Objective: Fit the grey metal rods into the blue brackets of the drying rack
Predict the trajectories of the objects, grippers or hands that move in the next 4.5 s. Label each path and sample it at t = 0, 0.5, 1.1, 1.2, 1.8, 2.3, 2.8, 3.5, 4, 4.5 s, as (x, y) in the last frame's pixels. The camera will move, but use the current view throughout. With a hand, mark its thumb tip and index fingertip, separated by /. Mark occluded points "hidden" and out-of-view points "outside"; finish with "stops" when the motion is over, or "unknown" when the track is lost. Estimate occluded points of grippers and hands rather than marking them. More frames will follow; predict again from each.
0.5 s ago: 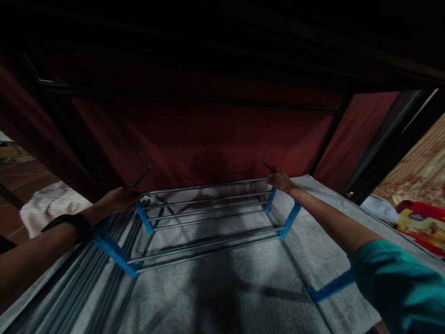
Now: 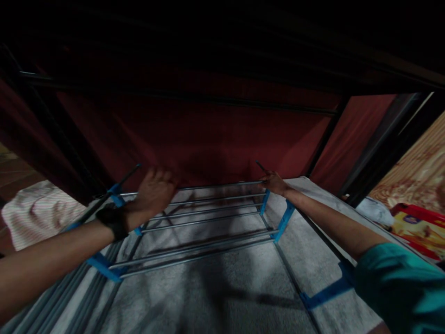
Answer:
left hand: (177, 191)/(182, 181) (236, 186)/(240, 184) (233, 188)/(240, 184) (233, 188)/(241, 184) (230, 187)/(240, 183) (229, 187)/(239, 182) (231, 188)/(239, 182) (233, 187)/(241, 184) (173, 193)/(180, 191) (122, 194)/(121, 195)
right hand: (258, 186)/(257, 185) (268, 183)/(265, 179) (267, 186)/(262, 181) (266, 186)/(262, 183) (266, 186)/(262, 177) (266, 186)/(263, 178) (267, 186)/(263, 180) (267, 186)/(263, 184) stops

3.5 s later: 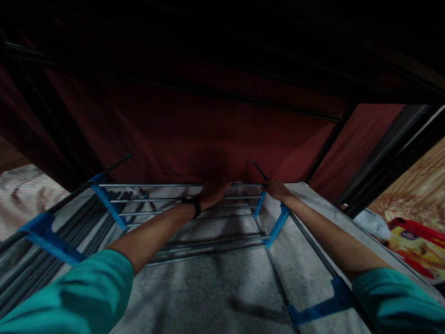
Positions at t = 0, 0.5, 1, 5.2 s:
drying rack with blue brackets: (200, 238) (198, 239) (197, 240) (191, 248)
left hand: (227, 188)/(236, 185) (163, 188)/(170, 187) (106, 185)/(105, 186) (129, 153)/(119, 148)
right hand: (263, 189)/(259, 187) (263, 187)/(260, 187) (263, 188)/(260, 188) (257, 170)/(257, 169)

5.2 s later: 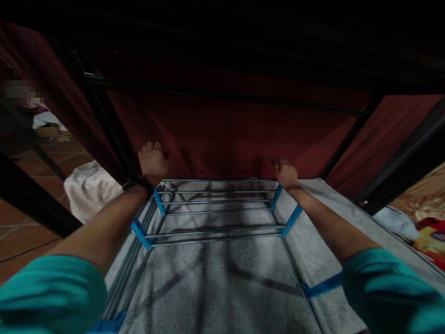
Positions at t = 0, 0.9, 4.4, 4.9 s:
left hand: (171, 154)/(164, 150) (140, 255)/(133, 257) unknown
right hand: (273, 167)/(272, 165) (222, 214)/(217, 213) (267, 204)/(271, 201) unknown

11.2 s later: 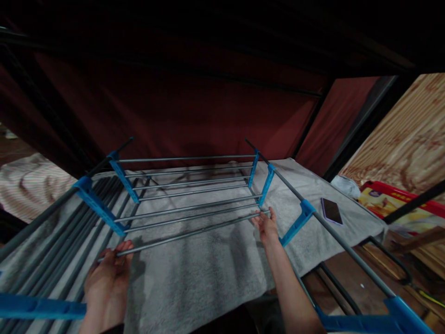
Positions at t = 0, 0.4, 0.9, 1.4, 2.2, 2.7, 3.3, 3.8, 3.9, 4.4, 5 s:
grey metal rod: (198, 231) (196, 231) (199, 231) (196, 229) (160, 226) (124, 173) (208, 204) (187, 226) (185, 228) (188, 231) (202, 230)
right hand: (259, 213)/(267, 209) (259, 215)/(266, 212) (259, 218)/(266, 214) (261, 224)/(266, 219) (238, 227)/(239, 224) (209, 247)/(207, 245) (223, 227)/(223, 225) (237, 217)/(237, 211) (240, 215)/(242, 210) (250, 209)/(255, 211) (259, 209)/(260, 213)

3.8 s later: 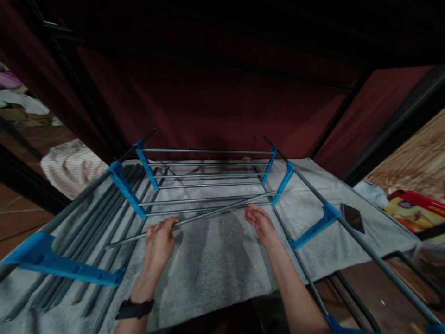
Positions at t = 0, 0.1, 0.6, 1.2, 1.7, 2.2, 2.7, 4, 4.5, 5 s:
grey metal rod: (202, 216) (200, 218) (203, 221) (215, 221) (222, 221) (224, 219) (224, 220) (218, 219) (212, 220) (211, 220)
left hand: (168, 233)/(179, 223) (168, 234)/(180, 224) (170, 234)/(182, 225) (164, 235)/(166, 232) (153, 231)/(148, 226) (147, 228)/(143, 225) (147, 225)/(141, 232) (158, 224)/(157, 221) (179, 224)/(176, 221) (183, 224)/(177, 227)
right hand: (251, 212)/(251, 207) (255, 211)/(256, 206) (264, 207)/(269, 209) (273, 208)/(274, 212) (278, 214)/(278, 212) (278, 215)/(279, 213) (276, 214)/(277, 213) (261, 212)/(263, 212) (245, 214)/(250, 218) (241, 216)/(245, 219)

